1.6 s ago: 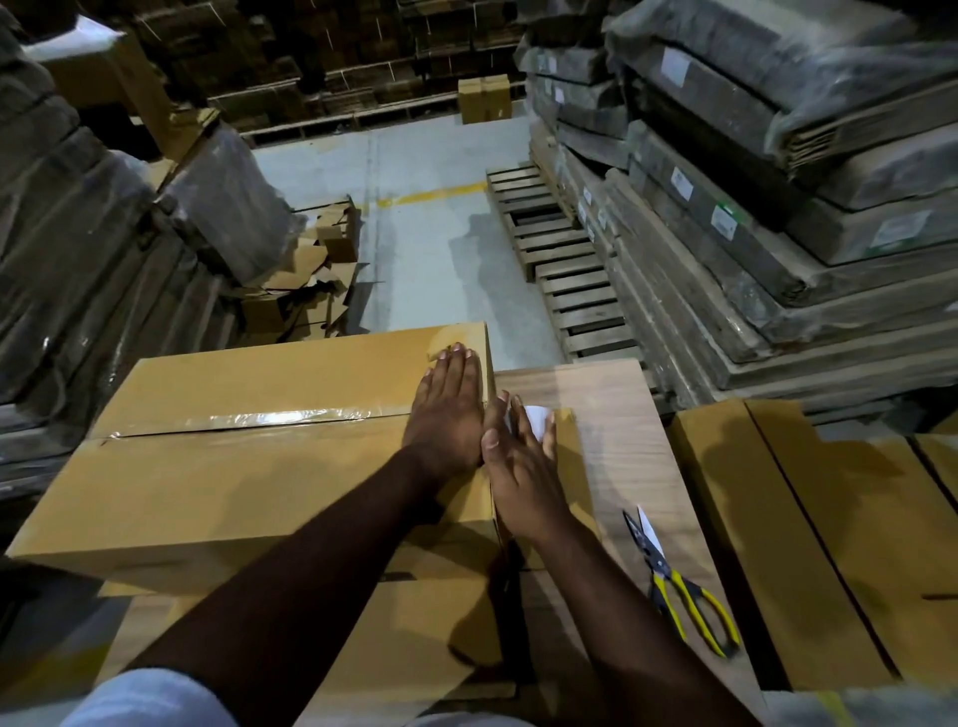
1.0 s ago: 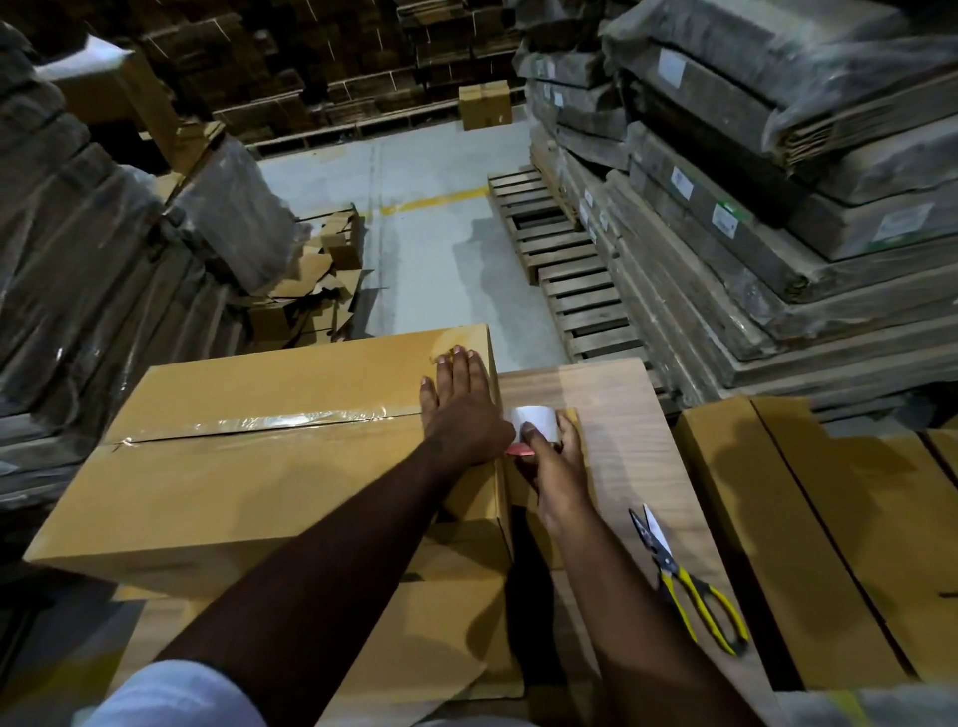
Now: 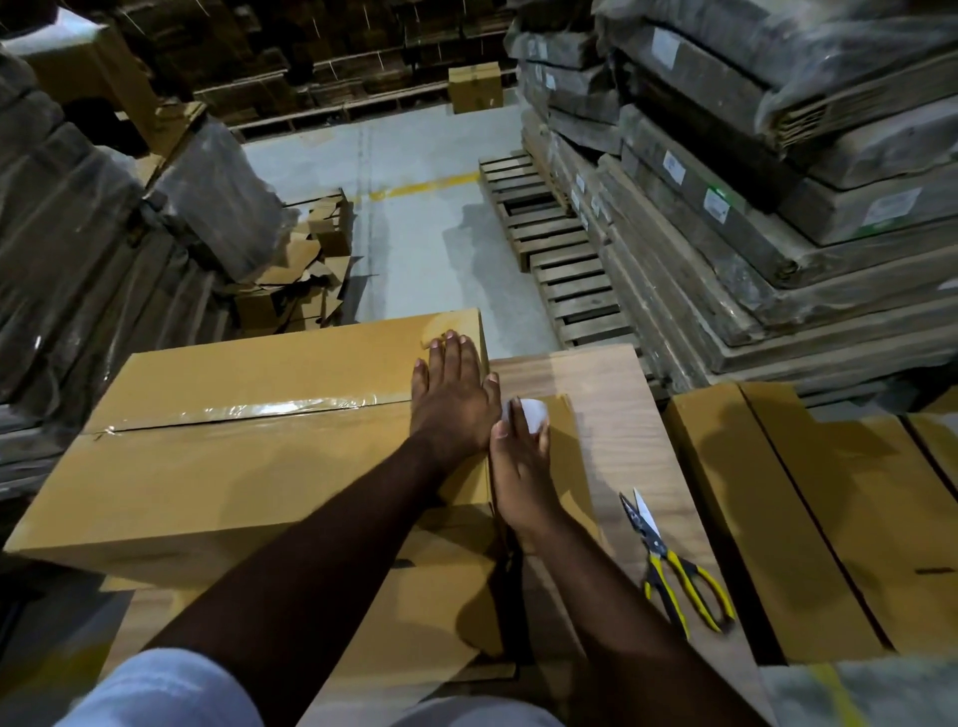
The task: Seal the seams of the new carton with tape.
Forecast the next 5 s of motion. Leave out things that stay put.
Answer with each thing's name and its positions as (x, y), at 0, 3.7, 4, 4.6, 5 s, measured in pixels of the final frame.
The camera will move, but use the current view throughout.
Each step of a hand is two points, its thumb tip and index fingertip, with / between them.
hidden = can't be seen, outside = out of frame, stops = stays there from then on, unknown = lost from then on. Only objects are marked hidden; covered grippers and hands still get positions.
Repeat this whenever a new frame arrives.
roll of clear tape with red and white core: (530, 417) (533, 416) (531, 415) (580, 422) (602, 389)
yellow and black scissors: (665, 558) (519, 463) (523, 464) (566, 508) (583, 551)
left hand: (489, 374)/(460, 337) (528, 391)/(528, 387) (529, 395)/(529, 390) (568, 411)/(551, 415) (586, 385)/(574, 386)
right hand: (499, 423)/(487, 397) (507, 454)/(500, 499) (508, 456)/(507, 495) (541, 523)/(568, 547) (572, 576)/(598, 577)

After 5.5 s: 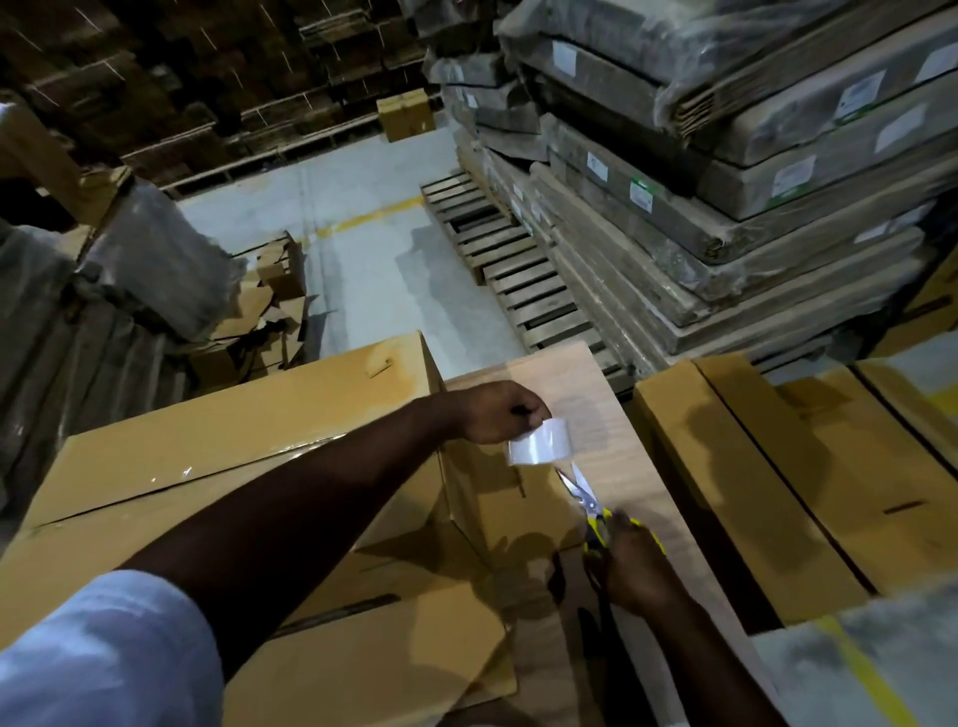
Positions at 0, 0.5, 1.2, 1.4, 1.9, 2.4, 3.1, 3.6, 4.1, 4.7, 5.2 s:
roll of clear tape with red and white core: (539, 444) (556, 451) (536, 470) (532, 467) (475, 442) (405, 470) (328, 509) (339, 506) (358, 504) (341, 508) (383, 503)
left hand: (532, 418)/(528, 434) (437, 401)/(395, 340) (451, 433)/(400, 359) (449, 414)/(416, 352) (429, 421)/(436, 413) (346, 447)/(359, 432) (268, 491)/(275, 477) (265, 483)/(272, 480) (303, 505)/(307, 455) (307, 452)/(314, 448) (309, 425)/(319, 421)
right hand: (577, 542)/(588, 508) (560, 475)/(575, 442) (541, 488)/(553, 459) (536, 485)/(549, 457) (476, 486)/(500, 435) (432, 515)/(427, 462) (362, 550)/(362, 495) (384, 536)/(382, 478) (403, 536)/(391, 480) (360, 554)/(385, 533) (392, 530)/(406, 514)

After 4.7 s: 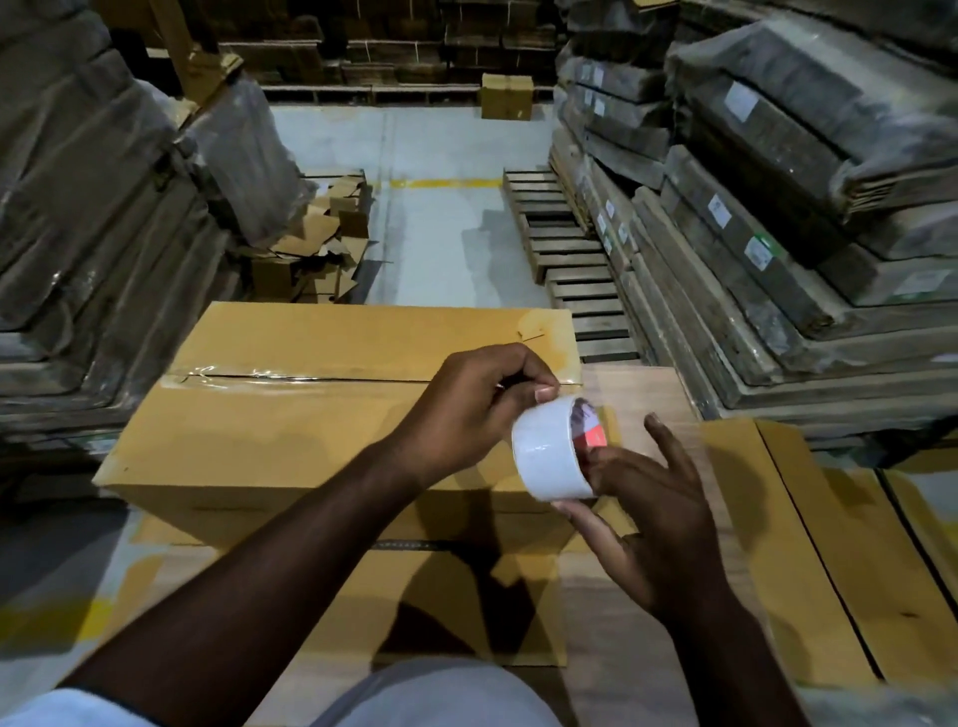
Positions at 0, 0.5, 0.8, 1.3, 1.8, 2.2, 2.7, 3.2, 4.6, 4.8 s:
roll of clear tape with red and white core: (557, 448) (594, 456) (614, 431) (594, 421) (585, 405) (588, 392) (595, 390) (605, 410) (577, 545) (577, 547)
left hand: (541, 389)/(547, 387) (562, 366)/(568, 365) (593, 314)/(596, 314) (574, 279)/(572, 281) (560, 289)/(557, 292) (556, 306)/(560, 308) (551, 288)/(546, 295) (571, 319)/(568, 311) (585, 481)/(597, 423) (596, 429)/(585, 368)
right hand: (560, 494)/(588, 483) (614, 482)/(604, 472) (628, 427)/(618, 451) (606, 405)/(589, 421) (590, 380)/(573, 389) (593, 368)/(576, 379) (614, 366)/(592, 415) (619, 401)/(595, 433) (578, 525)/(574, 530) (571, 529)/(571, 541)

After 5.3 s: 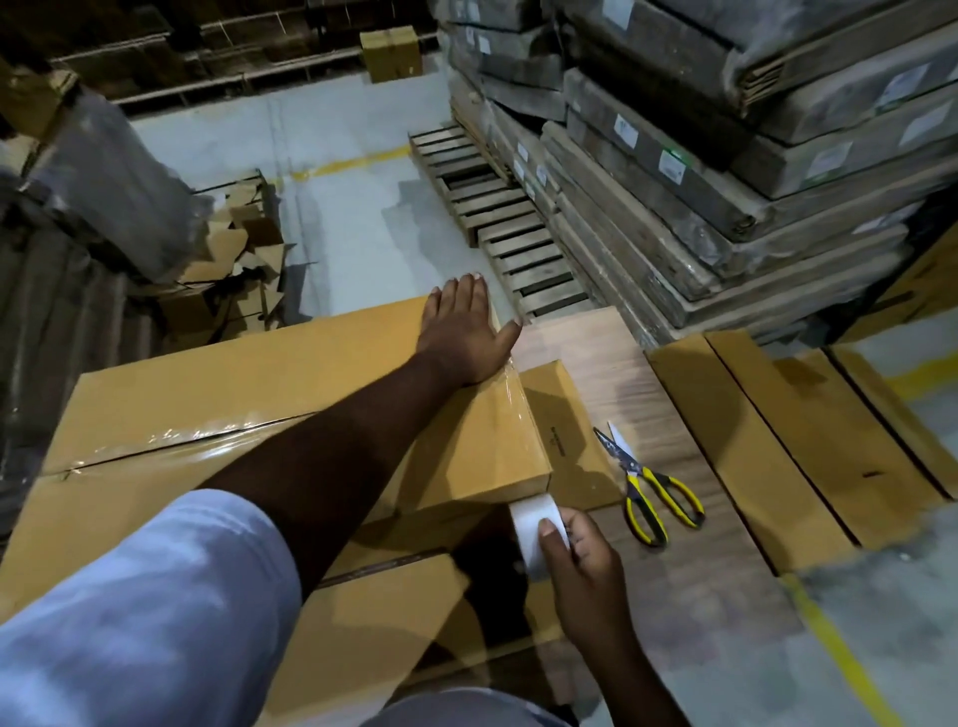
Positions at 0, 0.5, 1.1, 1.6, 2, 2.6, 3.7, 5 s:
roll of clear tape with red and white core: (537, 535) (536, 543) (536, 541) (536, 541) (536, 541) (536, 541) (545, 562) (532, 598)
yellow and black scissors: (638, 475) (638, 475) (638, 475) (638, 475) (635, 474) (636, 481) (642, 497) (615, 511)
left hand: (515, 318)/(476, 276) (541, 488)/(544, 431) (523, 498)/(511, 408) (520, 488)/(515, 405) (538, 484)/(533, 418) (549, 474)/(533, 413) (546, 509)/(529, 514) (520, 541)/(523, 550)
right hand: (544, 523)/(537, 533) (543, 524)/(540, 529) (533, 475)/(517, 438) (537, 486)/(521, 433) (642, 512)/(658, 508) (634, 499)/(661, 512) (692, 538)/(666, 504) (660, 569)/(667, 532)

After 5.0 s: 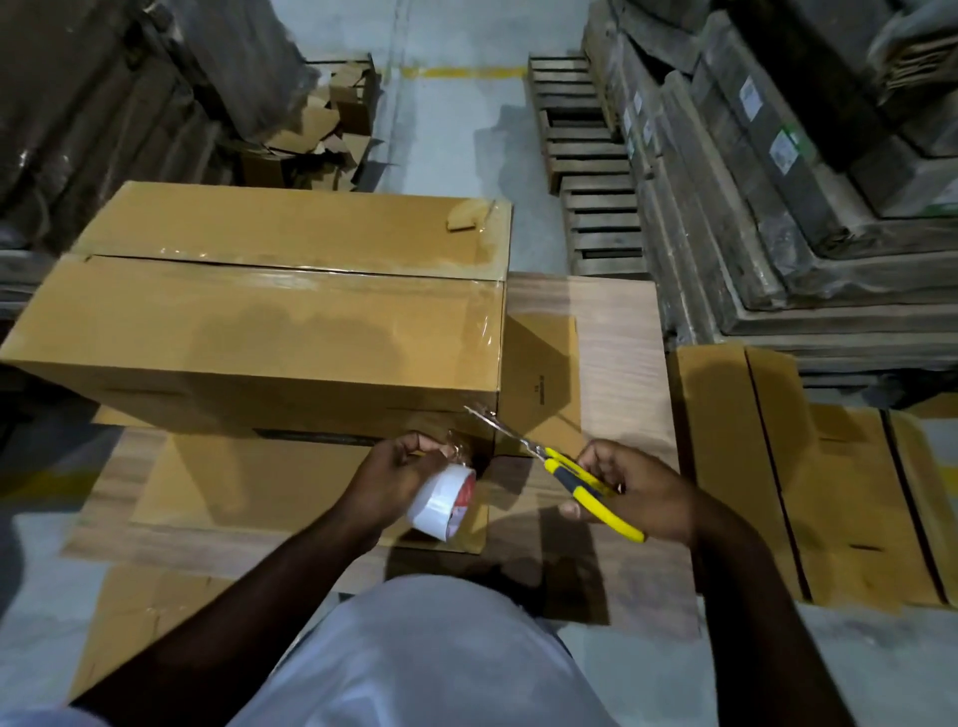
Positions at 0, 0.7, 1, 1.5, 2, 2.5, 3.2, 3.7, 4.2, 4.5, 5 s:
roll of clear tape with red and white core: (442, 501) (423, 491) (438, 481) (431, 476) (404, 448) (251, 380) outside outside (5, 304) (13, 293) (7, 289)
yellow and black scissors: (552, 460) (585, 496) (593, 451) stops
left hand: (449, 450)/(451, 460) (429, 450)/(429, 460) (442, 443)/(447, 448) (431, 434)/(436, 446) (394, 416)/(401, 414) (233, 358)/(222, 355) outside outside/(13, 277) outside (13, 224)/(119, 249) outside/(34, 235)
right hand: (565, 519)/(587, 491) (589, 524)/(600, 522) (593, 485)/(596, 462) (463, 400)/(473, 350) (462, 388)/(496, 348) (243, 404)/(276, 415) outside/(4, 332) outside/(11, 342) outside/(54, 288) (11, 281)/(38, 288) (1, 299)/(21, 284)

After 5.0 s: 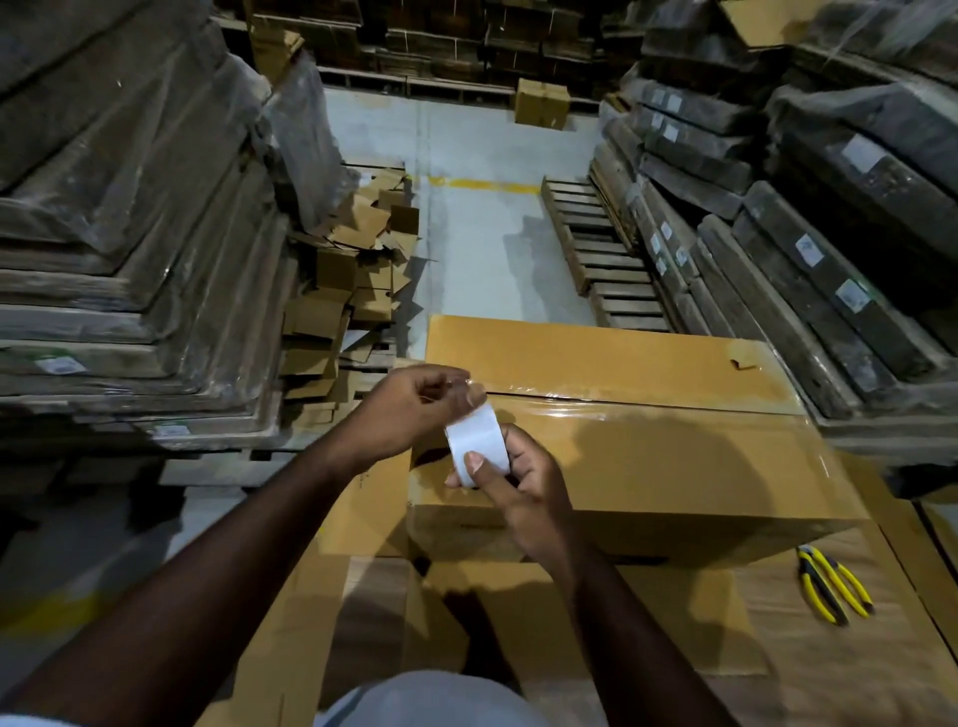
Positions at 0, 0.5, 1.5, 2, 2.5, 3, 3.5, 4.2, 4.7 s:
roll of clear tape with red and white core: (476, 442) (465, 426) (433, 450) (435, 434) (435, 436) (432, 438) (432, 508) (419, 566) (419, 562)
left hand: (476, 382)/(481, 386) (458, 346)/(462, 359) (449, 295)/(441, 303) (452, 308)/(448, 310) (438, 340)/(435, 343) (447, 326)/(458, 313) (446, 328)/(456, 310) (448, 330)/(458, 312) (443, 476)/(453, 422)
right hand: (469, 452)/(465, 433) (458, 422)/(452, 417) (434, 431)/(431, 425) (430, 415)/(431, 417) (431, 435)/(424, 433) (430, 444)/(428, 473) (435, 495)/(426, 517) (416, 536)/(411, 558) (424, 530)/(419, 560)

